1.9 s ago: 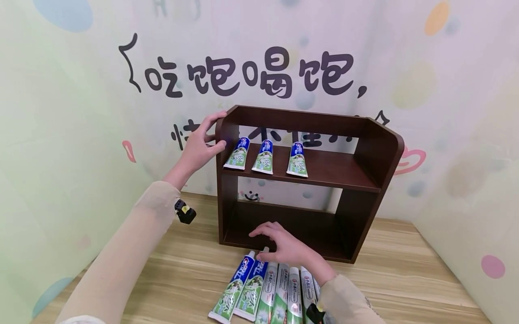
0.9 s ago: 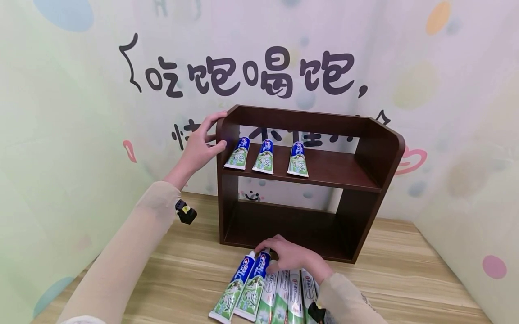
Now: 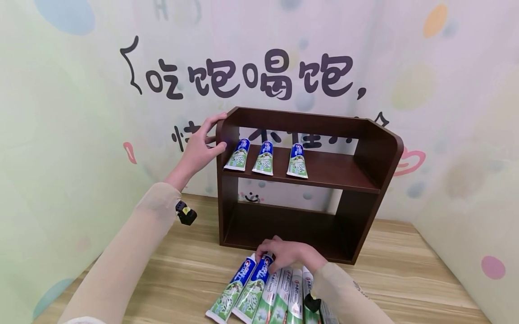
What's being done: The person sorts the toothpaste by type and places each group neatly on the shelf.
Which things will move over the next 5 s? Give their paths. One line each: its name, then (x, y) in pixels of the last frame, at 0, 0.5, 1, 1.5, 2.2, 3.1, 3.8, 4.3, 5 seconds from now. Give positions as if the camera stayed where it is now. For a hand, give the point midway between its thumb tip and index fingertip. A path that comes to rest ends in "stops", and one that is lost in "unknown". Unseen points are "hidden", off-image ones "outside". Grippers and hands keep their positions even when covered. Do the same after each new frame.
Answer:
blue and green Crest toothpaste tube: (253, 288) (253, 287) (257, 281) (265, 263) (280, 250) (277, 257) stops
right hand: (264, 267) (266, 264) (271, 257) (271, 239) (280, 226) (275, 238) (276, 240) (274, 241) (273, 244)

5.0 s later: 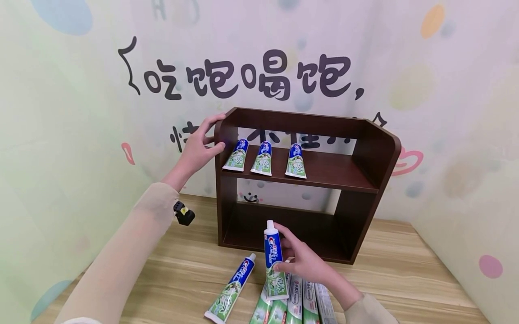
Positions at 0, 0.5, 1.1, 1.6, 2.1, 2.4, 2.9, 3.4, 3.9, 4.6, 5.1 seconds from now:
blue and green Crest toothpaste tube: (274, 261) (276, 263) (284, 248) (297, 225) (307, 206) (313, 191) (321, 168) (328, 152) (329, 146) (326, 148) (326, 155)
right hand: (272, 244) (273, 245) (282, 227) (297, 210) (308, 194) (314, 181) (324, 154) (334, 135) (335, 127) (327, 138) (327, 146)

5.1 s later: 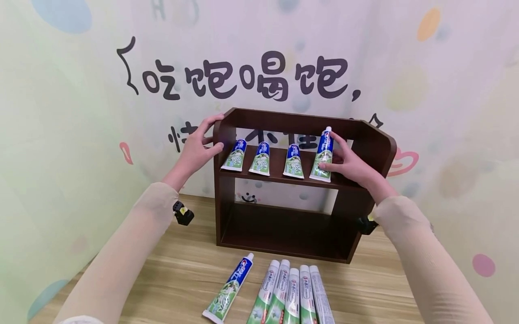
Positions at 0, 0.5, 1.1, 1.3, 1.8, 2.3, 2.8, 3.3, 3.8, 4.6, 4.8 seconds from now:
right hand: (324, 146) (323, 152) (321, 157) stops

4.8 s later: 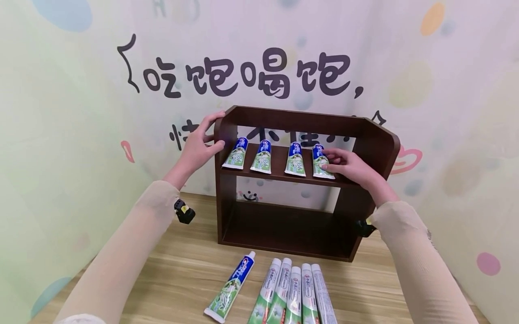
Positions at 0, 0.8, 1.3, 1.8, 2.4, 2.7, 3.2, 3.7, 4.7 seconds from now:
right hand: (321, 159) (324, 151) (321, 147) (311, 153) (294, 163) (286, 171) (274, 184) (264, 195) (251, 213)

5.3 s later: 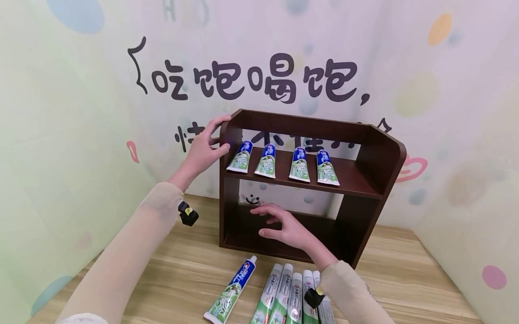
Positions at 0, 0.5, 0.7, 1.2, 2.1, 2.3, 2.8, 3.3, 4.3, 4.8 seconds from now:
blue and green Crest toothpaste tube: (232, 292) (232, 292) (232, 292) (232, 292) (232, 292) (232, 292) (233, 289) (234, 289) (238, 282) (241, 275)
right hand: (255, 221) (254, 223) (254, 225) (249, 230) (242, 249) (242, 255) (242, 265) (244, 273) (247, 261) (246, 249)

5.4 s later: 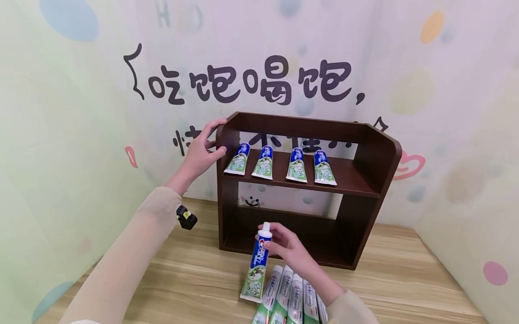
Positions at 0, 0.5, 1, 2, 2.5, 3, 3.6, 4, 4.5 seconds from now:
blue and green Crest toothpaste tube: (257, 264) (283, 263) (287, 266) (286, 266) (286, 267) (287, 265) (297, 247) (299, 242) (302, 242)
right hand: (261, 235) (281, 237) (283, 245) (285, 255) (285, 257) (286, 256) (294, 245) (300, 237) (299, 242)

